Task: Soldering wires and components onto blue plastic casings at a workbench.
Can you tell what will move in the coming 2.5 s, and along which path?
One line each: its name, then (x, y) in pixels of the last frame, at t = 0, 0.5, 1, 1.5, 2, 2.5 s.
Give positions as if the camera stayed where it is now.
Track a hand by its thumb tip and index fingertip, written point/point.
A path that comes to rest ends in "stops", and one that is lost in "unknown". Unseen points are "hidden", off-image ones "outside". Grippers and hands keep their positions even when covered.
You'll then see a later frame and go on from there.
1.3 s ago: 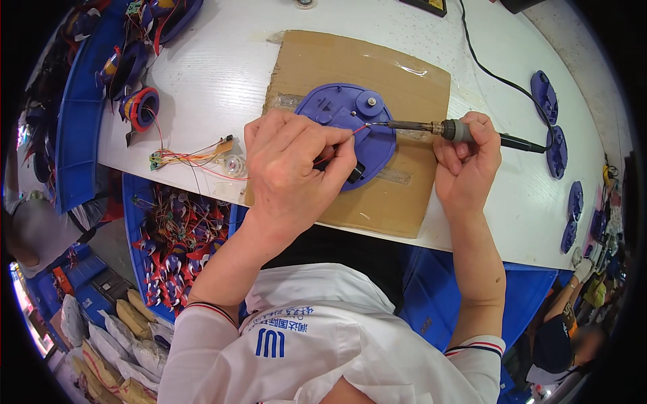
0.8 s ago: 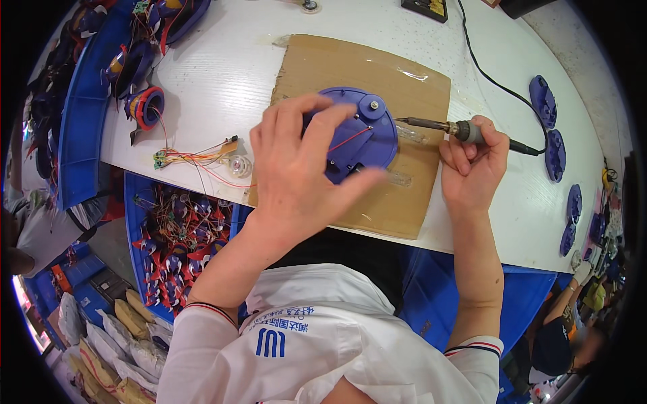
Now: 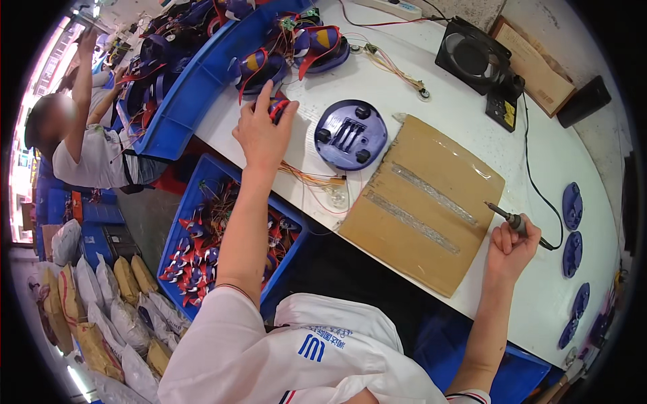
soldering iron: (517, 222) (516, 224) (512, 227) (509, 203) (505, 180) (510, 187)
blue oval plastic casing: (351, 134) (353, 99) (338, 33) hidden hidden hidden
red and blue toy body with wires: (277, 109) (336, 83) (326, 20) hidden hidden hidden
blue oval plastic casing: (580, 300) (580, 300) (580, 300) (580, 300) (580, 300) (560, 254)
blue oval plastic casing: (568, 332) (568, 332) (568, 332) (568, 332) (568, 334) (556, 309)
left hand: (290, 108)/(270, 87) (365, 127)/(358, 77) (343, 54)/(340, 20) (581, 245)/(604, 227) (549, 341)/(566, 330) (539, 302)/(552, 285)
right hand: (527, 220)/(523, 222) (527, 220)/(522, 224) (522, 220)/(519, 221) (518, 187)/(507, 190) (498, 178)/(495, 183) (499, 181)/(498, 183)

